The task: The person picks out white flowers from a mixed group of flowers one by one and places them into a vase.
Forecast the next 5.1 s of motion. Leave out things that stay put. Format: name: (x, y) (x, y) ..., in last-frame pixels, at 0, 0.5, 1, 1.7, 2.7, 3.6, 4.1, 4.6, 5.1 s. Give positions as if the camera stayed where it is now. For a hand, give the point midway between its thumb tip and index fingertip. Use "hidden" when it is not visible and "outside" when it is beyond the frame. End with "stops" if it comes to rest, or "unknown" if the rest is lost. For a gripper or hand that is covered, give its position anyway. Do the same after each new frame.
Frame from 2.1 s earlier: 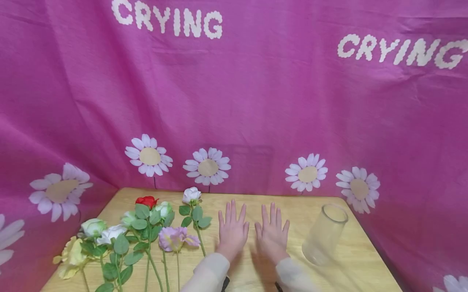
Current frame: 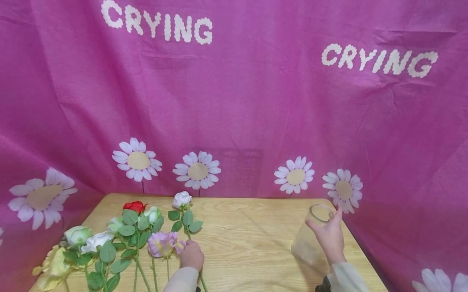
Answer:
white rose with leafy stem: (186, 222) (186, 223) (195, 223) (223, 206) (243, 175) (280, 149) (304, 142) (315, 138) (306, 168)
clear glass vase: (312, 235) hidden hidden (293, 246) stops
left hand: (197, 243) (198, 243) (203, 242) (227, 226) (246, 203) (280, 181) (302, 177) (311, 175) (304, 197)

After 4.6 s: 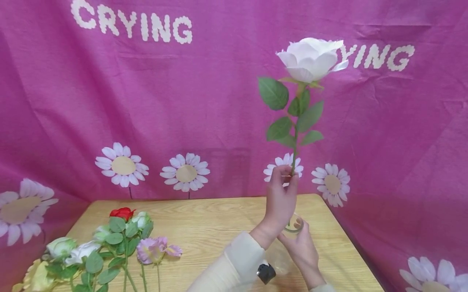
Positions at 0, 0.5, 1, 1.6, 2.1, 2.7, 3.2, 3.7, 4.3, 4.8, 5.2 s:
white rose with leafy stem: (297, 136) (291, 166) (286, 195) (283, 192) (305, 193) stops
left hand: (296, 173) (291, 194) (286, 205) (281, 208) (275, 209) (259, 211) (247, 210) (230, 209) (205, 208) (182, 211) (166, 214)

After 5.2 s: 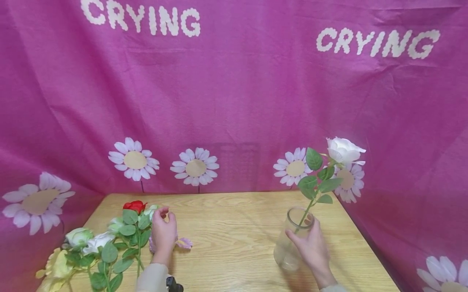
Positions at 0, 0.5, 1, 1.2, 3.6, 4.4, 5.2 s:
white rose with leafy stem: (106, 272) (106, 272) (106, 272) (106, 272) hidden (121, 257) (132, 233)
left hand: (176, 208) (163, 215) (147, 226) (140, 232) unknown

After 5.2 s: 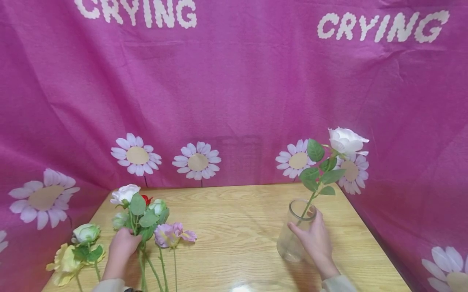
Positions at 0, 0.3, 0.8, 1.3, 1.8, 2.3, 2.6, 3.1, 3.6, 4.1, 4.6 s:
white rose with leafy stem: (135, 227) (141, 214) (154, 202) (164, 193) (179, 184) (192, 177) (205, 172) (221, 165) (244, 156) (263, 152) hidden
left hand: (145, 234) (149, 220) (161, 203) (171, 193) (185, 185) (196, 177) (208, 172) (224, 164) (246, 157) (266, 151) unknown

